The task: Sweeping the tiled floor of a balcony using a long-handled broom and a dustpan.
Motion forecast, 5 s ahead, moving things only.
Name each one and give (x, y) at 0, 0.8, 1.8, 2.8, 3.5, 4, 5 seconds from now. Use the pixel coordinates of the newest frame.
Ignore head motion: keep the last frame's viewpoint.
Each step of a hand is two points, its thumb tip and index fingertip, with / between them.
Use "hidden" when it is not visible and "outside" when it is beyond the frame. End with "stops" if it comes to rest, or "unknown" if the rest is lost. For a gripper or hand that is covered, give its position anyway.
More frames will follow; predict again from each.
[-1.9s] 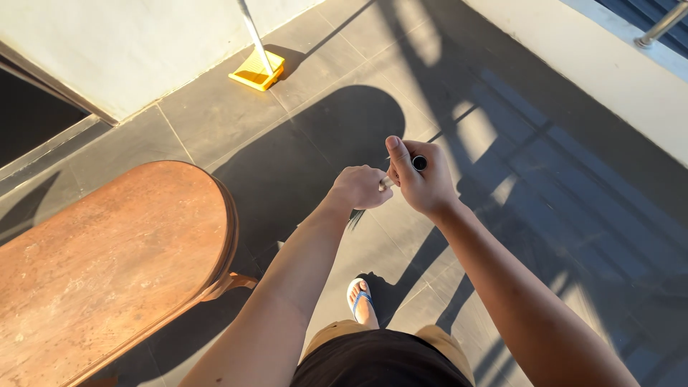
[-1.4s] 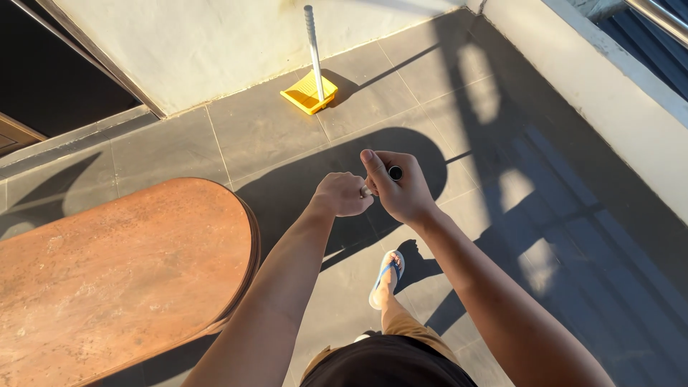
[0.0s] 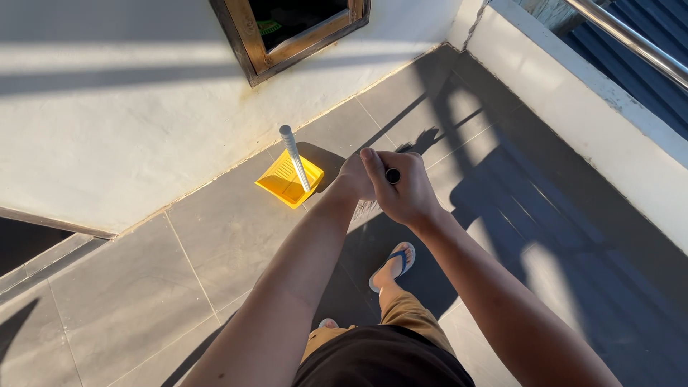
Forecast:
long-handled broom with green head: (374, 183) (388, 10) (397, 34) (457, 100) (451, 124) (466, 103) (356, 13)
left hand: (386, 181)/(384, 174) (387, 33)/(386, 39) (399, 60)/(394, 68) (450, 118)/(440, 119) (448, 141)/(436, 149) (465, 118)/(453, 125) (363, 41)/(359, 46)
right hand: (365, 153)/(374, 181) outside outside/(403, 6) (497, 44)/(485, 85) (475, 64)/(469, 103) (493, 34)/(485, 79) outside

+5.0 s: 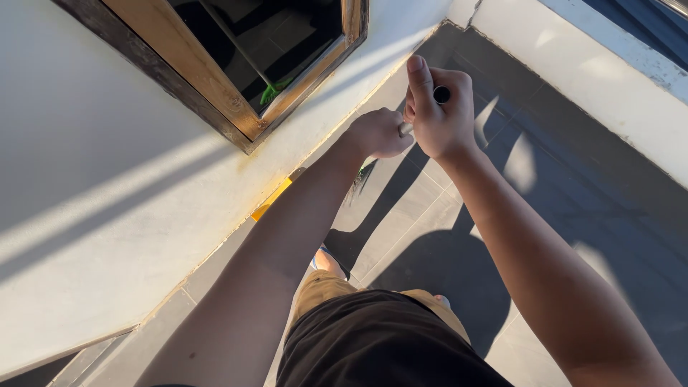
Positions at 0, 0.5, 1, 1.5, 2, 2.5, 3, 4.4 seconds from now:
long-handled broom with green head: (404, 129) (382, 171) (535, 292) (512, 347) outside outside outside outside
left hand: (406, 140)/(397, 138) (385, 171)/(379, 173) (533, 283)/(525, 279) (510, 325)/(488, 312) outside outside outside (283, 358)/(279, 352)
right hand: (414, 62)/(416, 112) (392, 138)/(395, 174) (580, 270)/(567, 309) (558, 348)/(547, 375) outside outside outside outside

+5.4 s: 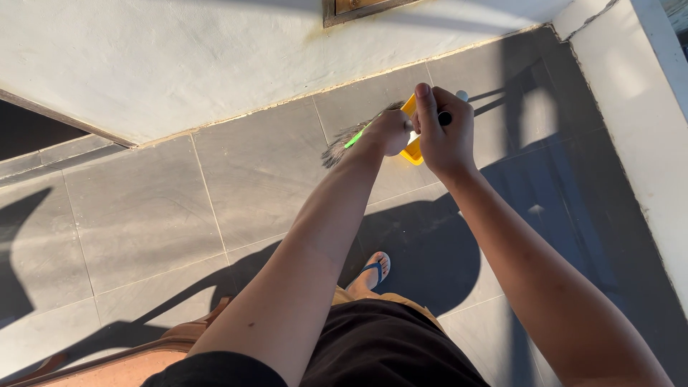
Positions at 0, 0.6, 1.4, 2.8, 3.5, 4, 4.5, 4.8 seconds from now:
long-handled broom with green head: (409, 126) (300, 98) (429, 236) (215, 225) (455, 360) (352, 353) (295, 371) outside
left hand: (407, 135)/(406, 136) (307, 107)/(311, 106) (429, 243)/(422, 237) (244, 226)/(234, 215) (469, 355)/(446, 329) (363, 325)/(349, 316) (306, 344)/(297, 338) outside/(402, 381)
right hand: (420, 89)/(419, 124) (291, 62)/(293, 97) (454, 207)/(436, 248) (206, 211)/(228, 242) outside outside outside outside

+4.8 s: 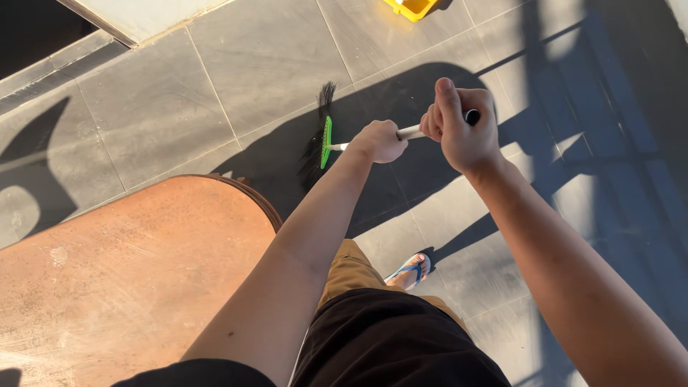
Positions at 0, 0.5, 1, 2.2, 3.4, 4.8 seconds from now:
long-handled broom with green head: (402, 134) (558, 208) (381, 218) (338, 287) (501, 149) (568, 122)
left hand: (403, 144)/(397, 142) (539, 203)/(522, 201) (381, 203)/(372, 202) (347, 262)/(336, 255) (479, 140)/(460, 136) (546, 141)/(537, 140)
right hand: (445, 76)/(446, 130) outside/(677, 238) (426, 234)/(421, 253) (349, 309)/(368, 328) (663, 118)/(604, 171) (671, 32)/(613, 98)

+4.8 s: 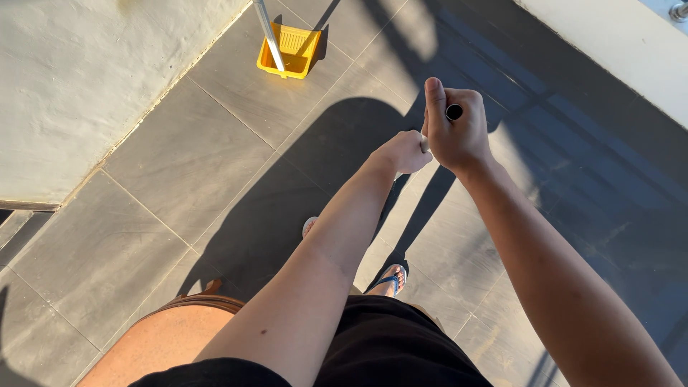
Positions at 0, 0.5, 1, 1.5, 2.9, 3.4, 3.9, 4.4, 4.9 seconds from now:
long-handled broom with green head: (425, 144) (468, 104) outside (419, 5) (396, 171) (415, 209) (562, 240) (439, 289) outside
left hand: (427, 156)/(422, 155) (451, 118)/(434, 120) (403, 19)/(395, 17) (414, 36)/(408, 40) (383, 176)/(378, 174) (404, 210)/(397, 210) (526, 233)/(511, 228) (415, 273)/(406, 274) (342, 364)/(337, 361)
right hand: (433, 79)/(431, 129) (537, 18)/(516, 78) outside outside (442, 136)/(435, 172) (449, 180)/(447, 220) (668, 223)/(639, 256) (498, 290)/(495, 305) outside

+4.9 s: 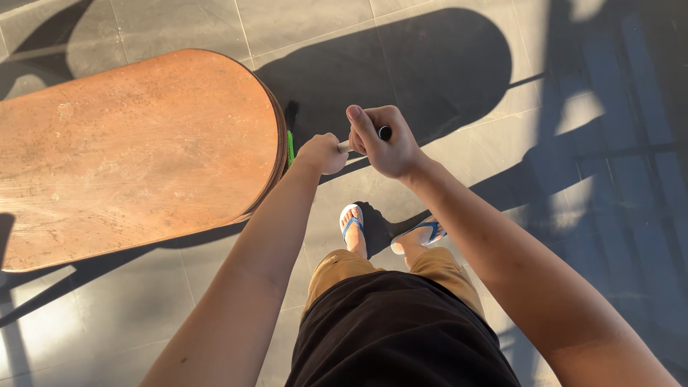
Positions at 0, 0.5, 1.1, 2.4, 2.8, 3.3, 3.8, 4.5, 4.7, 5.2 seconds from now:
long-handled broom with green head: (344, 147) (491, 150) (515, 154) (599, 182) (418, 293) (350, 378) (480, 254) (665, 104) (655, 61) outside
left hand: (340, 156)/(336, 157) (476, 154)/(467, 152) (493, 153)/(477, 154) (561, 173)/(543, 176) (403, 267)/(396, 266) (349, 343)/(343, 341) (459, 237)/(449, 235) (592, 113)/(575, 115) (578, 79)/(563, 83) outside
right hand: (353, 106)/(372, 148) (565, 105)/(566, 153) (631, 94)/(609, 148) outside (456, 313)/(477, 318) outside (525, 266)/(555, 275) outside outside outside

